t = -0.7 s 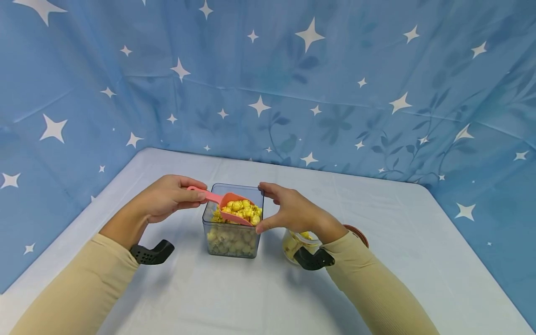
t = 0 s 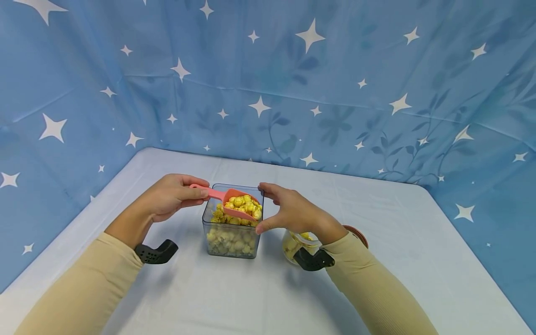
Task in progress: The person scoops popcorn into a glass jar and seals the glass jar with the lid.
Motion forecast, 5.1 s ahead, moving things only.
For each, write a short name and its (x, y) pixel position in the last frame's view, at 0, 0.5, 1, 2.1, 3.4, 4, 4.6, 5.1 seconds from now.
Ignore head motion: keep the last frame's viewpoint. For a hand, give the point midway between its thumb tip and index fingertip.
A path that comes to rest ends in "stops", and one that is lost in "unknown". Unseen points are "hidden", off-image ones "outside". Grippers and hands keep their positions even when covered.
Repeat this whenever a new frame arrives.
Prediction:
pink plastic scoop: (230, 200) (224, 194) (230, 185) (284, 197) (293, 208) stops
left hand: (211, 188) (203, 184) (206, 174) (264, 183) (282, 192) stops

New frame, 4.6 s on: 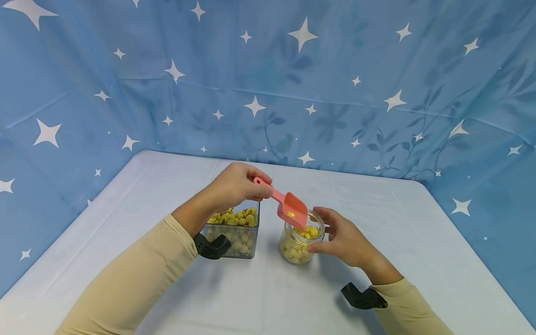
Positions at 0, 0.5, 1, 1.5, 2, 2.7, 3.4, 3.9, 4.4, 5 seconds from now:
pink plastic scoop: (286, 205) (286, 205) (277, 198) (244, 187) (218, 190) (207, 196) (213, 206) (215, 201) (220, 214) (222, 218)
left hand: (276, 189) (276, 188) (261, 181) (224, 169) (202, 170) (205, 174) (219, 189) (214, 185) (220, 200) (221, 206)
right hand: (314, 227) (315, 227) (315, 225) (299, 204) (262, 204) unknown

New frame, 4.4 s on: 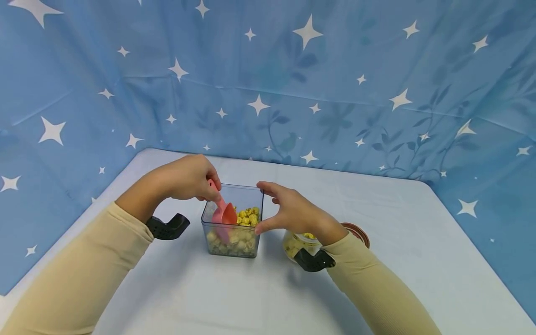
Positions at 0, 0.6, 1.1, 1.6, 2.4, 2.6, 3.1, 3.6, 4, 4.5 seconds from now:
pink plastic scoop: (223, 213) (225, 218) (229, 217) (228, 217) (235, 220) (237, 220) (241, 219) (237, 208) (234, 200) (230, 199)
left hand: (223, 199) (224, 205) (225, 202) (226, 201) (231, 209) (235, 211) (239, 207) (226, 194) (216, 188) (210, 187)

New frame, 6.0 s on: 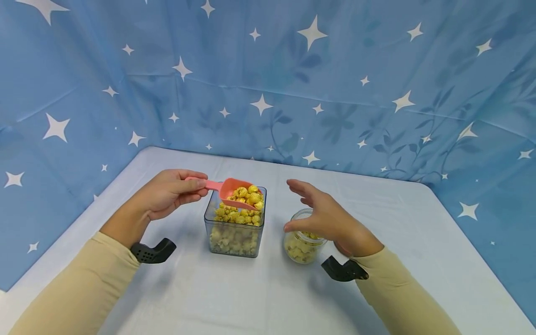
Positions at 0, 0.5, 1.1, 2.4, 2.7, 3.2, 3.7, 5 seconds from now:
pink plastic scoop: (231, 191) (253, 189) (283, 198) (285, 199) (274, 195) (248, 193) (233, 204) (235, 221)
left hand: (208, 180) (230, 177) (263, 182) (270, 182) (254, 180) (224, 177) (213, 188) (214, 172)
right hand: (288, 203) (318, 219) (316, 227) stops

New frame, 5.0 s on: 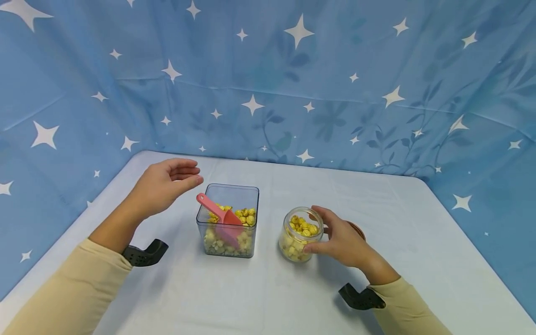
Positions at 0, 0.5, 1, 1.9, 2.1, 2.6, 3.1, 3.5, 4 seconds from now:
round brown jar lid: (356, 231) (356, 231) (356, 231) (350, 236) (349, 236) (342, 228) (322, 215) (303, 221) (304, 220)
left hand: (204, 173) (241, 178) (281, 199) (312, 218) (310, 221) (309, 223) stops
right hand: (312, 226) (320, 226) (343, 223) (353, 240) (352, 239) (346, 227) (322, 211) (304, 215) (308, 216)

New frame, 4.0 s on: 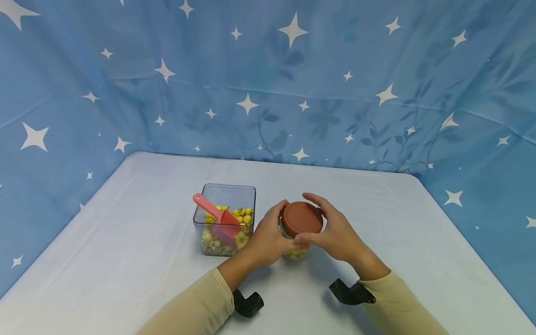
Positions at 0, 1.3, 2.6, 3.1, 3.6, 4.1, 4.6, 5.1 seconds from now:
left hand: (301, 220) (312, 216) stops
right hand: (305, 214) (307, 225) stops

